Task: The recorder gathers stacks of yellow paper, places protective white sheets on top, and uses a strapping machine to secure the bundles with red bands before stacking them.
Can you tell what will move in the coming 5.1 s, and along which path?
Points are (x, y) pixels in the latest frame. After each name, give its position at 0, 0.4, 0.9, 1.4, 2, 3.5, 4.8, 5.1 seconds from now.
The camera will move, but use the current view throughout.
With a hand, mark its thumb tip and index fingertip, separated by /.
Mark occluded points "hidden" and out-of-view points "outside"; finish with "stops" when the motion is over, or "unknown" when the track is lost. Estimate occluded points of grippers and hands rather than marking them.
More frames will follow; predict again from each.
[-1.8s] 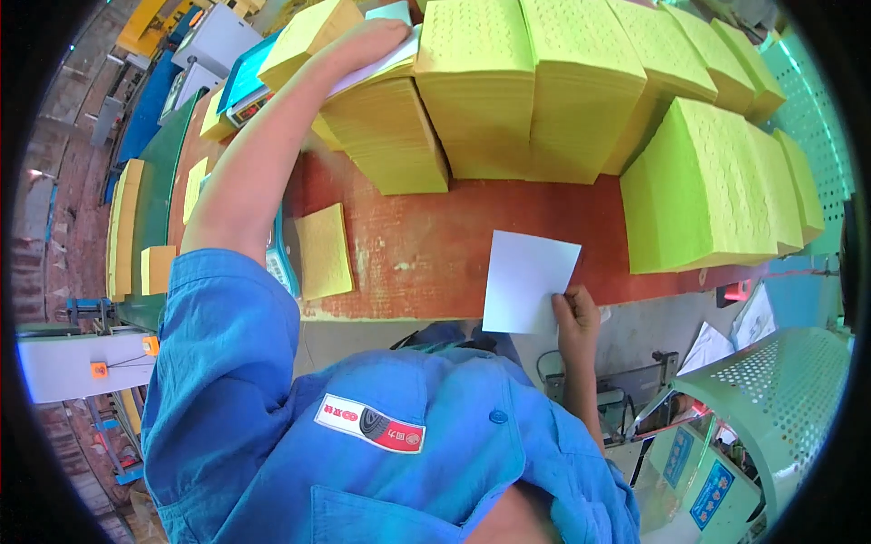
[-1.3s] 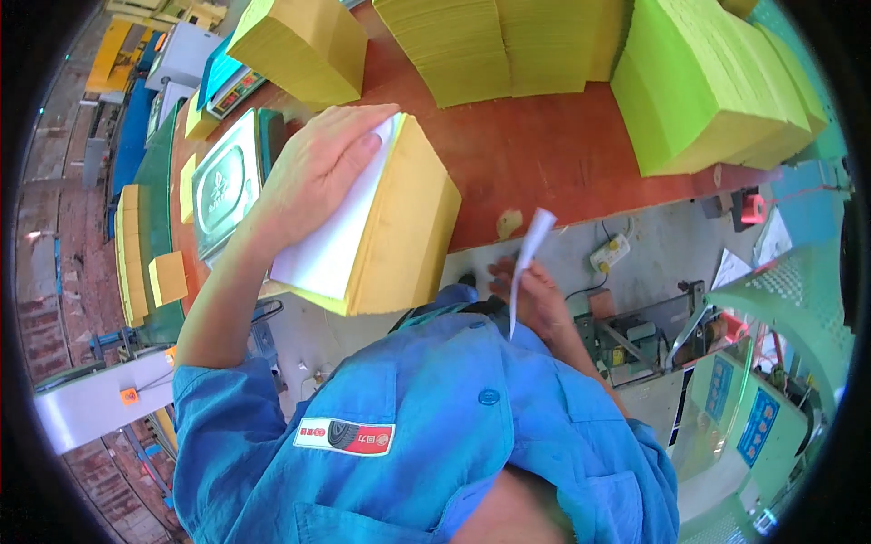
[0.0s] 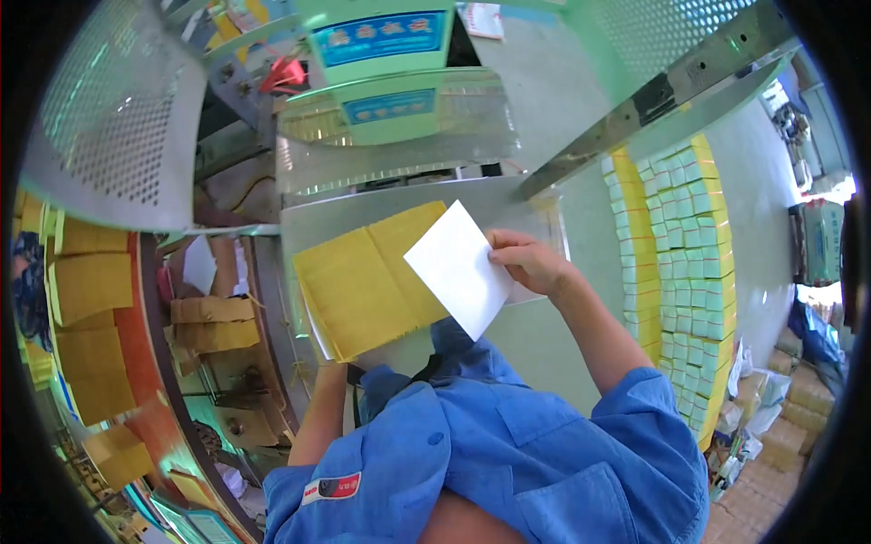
yellow paper stack: (370, 282) (413, 265) (418, 261) (424, 257) (422, 261) (479, 189) (471, 188) (466, 191)
white paper sheet: (318, 337) (331, 321) (340, 318) (339, 310) (339, 300) (391, 190) (354, 220) (374, 188)
white paper sheet: (459, 268) (504, 224) (493, 216) (491, 211) (488, 205) hidden hidden hidden
left hand: (322, 299)/(334, 286) (331, 278)/(344, 267) (325, 287)/(340, 275) (332, 285)/(340, 268) (330, 270)/(352, 266) (399, 243)/(392, 202) (361, 266)/(356, 233) (367, 238)/(363, 203)
right hand: (491, 260)/(479, 257) (517, 229)/(501, 230) (507, 231)/(499, 222) (510, 222)/(495, 224) (497, 230)/(485, 230) (415, 217)/(396, 172) stops

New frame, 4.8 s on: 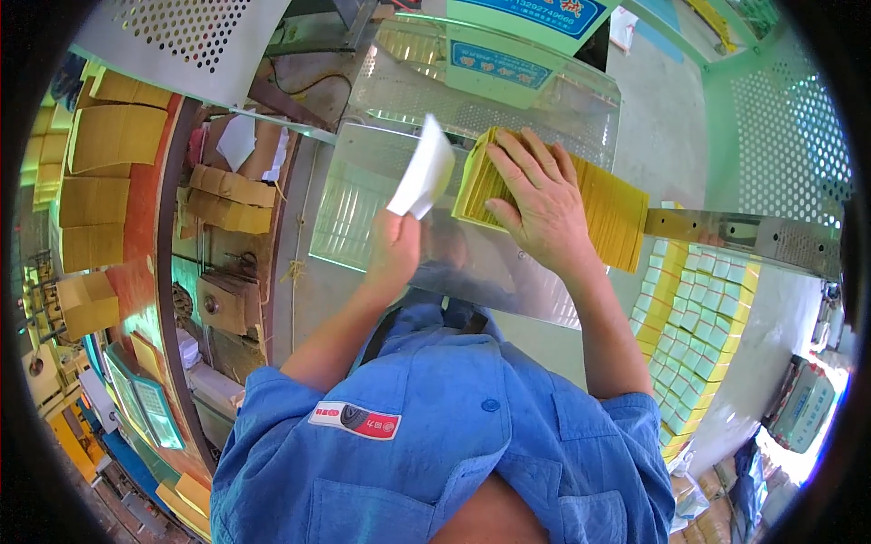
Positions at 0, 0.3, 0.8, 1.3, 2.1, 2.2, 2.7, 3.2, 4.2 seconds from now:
yellow paper stack: (558, 200) (549, 199) (559, 195) (559, 202) (518, 220) (507, 223) (503, 220) (514, 227) (527, 160)
white paper sheet: (423, 169) (459, 146) (477, 155) hidden hidden hidden hidden hidden hidden
left hand: (410, 218)/(419, 182) (428, 193)/(440, 156) (457, 205)/(476, 166) (455, 209)/(466, 180) (425, 177)/(440, 177) (421, 181)/(432, 189) (417, 175)/(429, 178) (427, 187)/(449, 181) (464, 132)/(465, 117)
right hand: (495, 202)/(497, 148) (495, 202)/(495, 147) (494, 203)/(494, 145) (543, 234)/(551, 192) (587, 236)/(591, 234) (573, 231)/(577, 237) (581, 247)/(567, 238) (599, 252)/(587, 228) (602, 187)/(588, 167)

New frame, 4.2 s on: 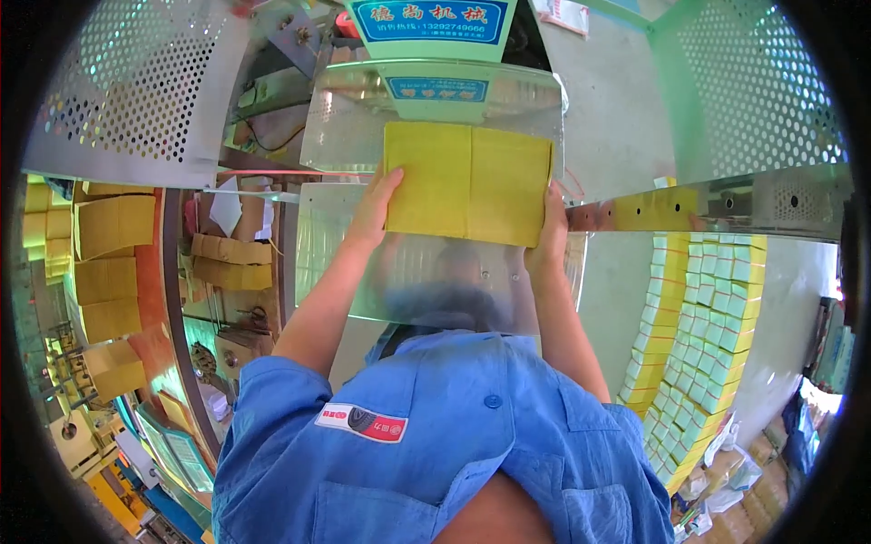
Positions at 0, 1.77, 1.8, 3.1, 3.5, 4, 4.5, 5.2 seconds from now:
yellow paper stack: (468, 182) (427, 243) (426, 243) (428, 258) (476, 321) (597, 443) (645, 465) (615, 464)
white paper sheet: hidden (508, 227) (509, 228) (509, 276) (544, 333) (597, 470) (639, 488) (627, 464)
left hand: (400, 171)/(404, 154) (348, 236)/(347, 231) (347, 235)/(346, 227) (354, 213)/(374, 222) (424, 272)/(438, 270) (617, 416)/(612, 413) (669, 440)/(662, 444) (614, 449)/(613, 452)
right hand: (551, 189)/(536, 172) (509, 253)/(506, 243) (512, 254)/(509, 243) (518, 290)/(516, 282) (545, 348)/(545, 333) (602, 474)/(605, 461) (641, 490)/(643, 481) (630, 464)/(624, 460)

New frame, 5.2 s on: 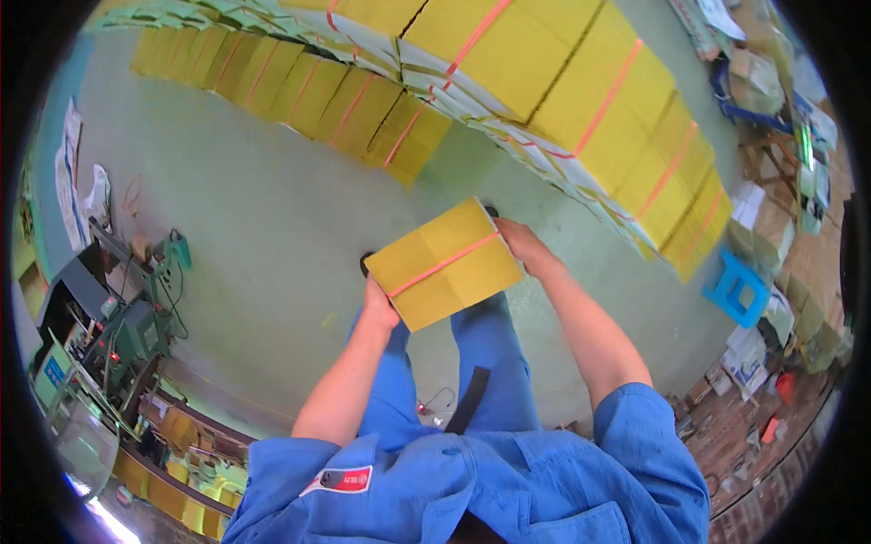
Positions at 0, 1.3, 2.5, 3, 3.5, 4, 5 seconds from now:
yellow paper stack: (444, 264) (460, 166) hidden hidden hidden hidden hidden
left hand: (383, 259)/(406, 254) (402, 233)/(388, 230) (363, 459)/(365, 450) (297, 472)/(302, 463) (233, 494)/(236, 488) (197, 473)/(198, 467) (158, 435)/(160, 430)
right hand: (490, 223)/(483, 221) (469, 194)/(475, 194) (279, 313)/(283, 302) (183, 329)/(185, 324) (191, 417)/(194, 415) (153, 402)/(154, 397) (149, 405)/(151, 402)

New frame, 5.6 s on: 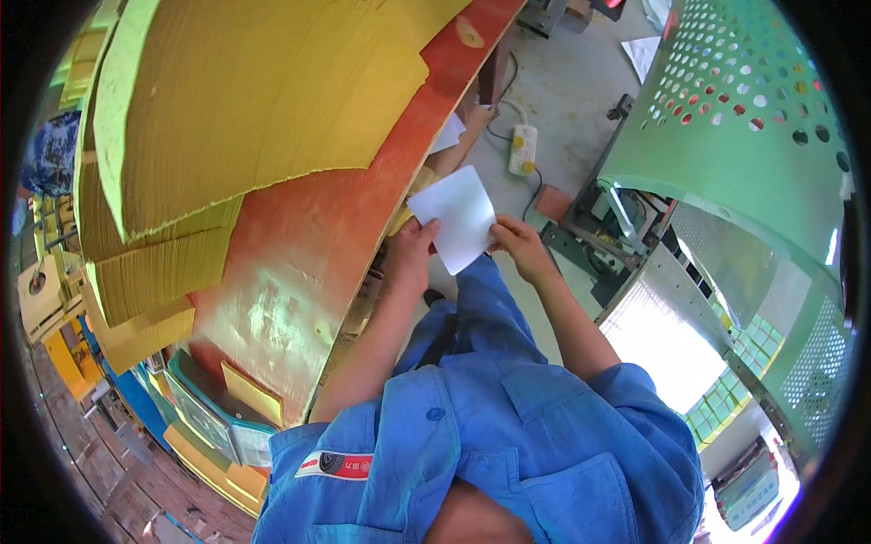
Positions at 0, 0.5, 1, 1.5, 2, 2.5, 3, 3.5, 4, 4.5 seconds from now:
yellow paper stack: (157, 279) (157, 279) (157, 279) (157, 279) (157, 279) (157, 279) (157, 279) (157, 279) (209, 305) (260, 387)
white paper sheet: hidden (424, 275) (240, 356) (280, 331) (260, 381) stops
white paper sheet: hidden hidden (235, 343) (286, 249) (231, 320) (104, 224) (121, 204) (120, 209) (179, 323) (232, 400)
white paper sheet: (456, 218) (478, 244) (309, 292) (314, 326) (272, 368) (298, 309) (294, 316) (293, 320) (356, 324) (350, 362)
left hand: (434, 221)/(439, 215) (401, 275)/(405, 292) (203, 378)/(212, 389) (245, 348)/(253, 357) (234, 385)/(235, 367) (82, 267)/(78, 255) (100, 242)/(90, 236) (74, 214)/(75, 209) (139, 279)/(145, 268) (184, 361)/(182, 330)
right hand: (493, 226)/(485, 230) (503, 244)/(498, 243) (323, 299)/(308, 275) (323, 314)/(340, 320) (274, 354)/(280, 355) (308, 289)/(316, 286) (308, 298)/(306, 291) (306, 301)/(307, 295) (362, 308)/(348, 298) (360, 358)/(348, 347)

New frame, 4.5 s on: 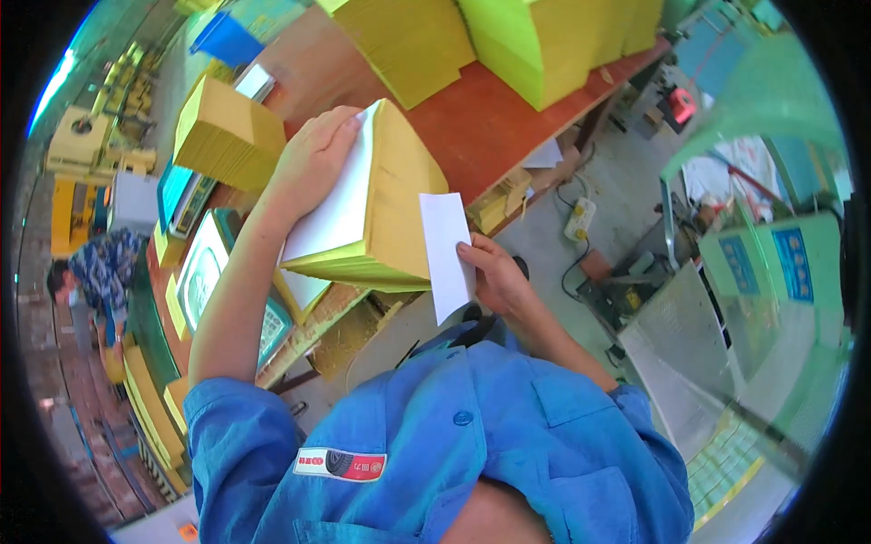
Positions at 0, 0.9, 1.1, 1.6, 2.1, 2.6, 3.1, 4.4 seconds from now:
yellow paper stack: (381, 204) (696, 377) (694, 381) (692, 378) (698, 382) (703, 384) (706, 386) (721, 369)
white paper sheet: (338, 204) (664, 379) (670, 372) (657, 355) (654, 365) hidden hidden hidden
white paper sheet: (446, 254) (709, 413) (709, 407) (707, 395) (712, 408) (721, 405) (731, 402) hidden
left hand: (348, 125)/(354, 115) (702, 340)/(705, 319) (705, 337)/(707, 307) (681, 322)/(679, 324) (680, 333)/(678, 328) (680, 328)/(676, 327) (683, 333)/(679, 328) (686, 351)/(687, 340)
right hand: (464, 248)/(450, 242) (722, 418)/(718, 407) (715, 409)/(711, 397) (708, 403)/(713, 390) (719, 406)/(712, 397) (728, 412)/(721, 401) (726, 419)/(724, 410) (723, 415)/(735, 403)

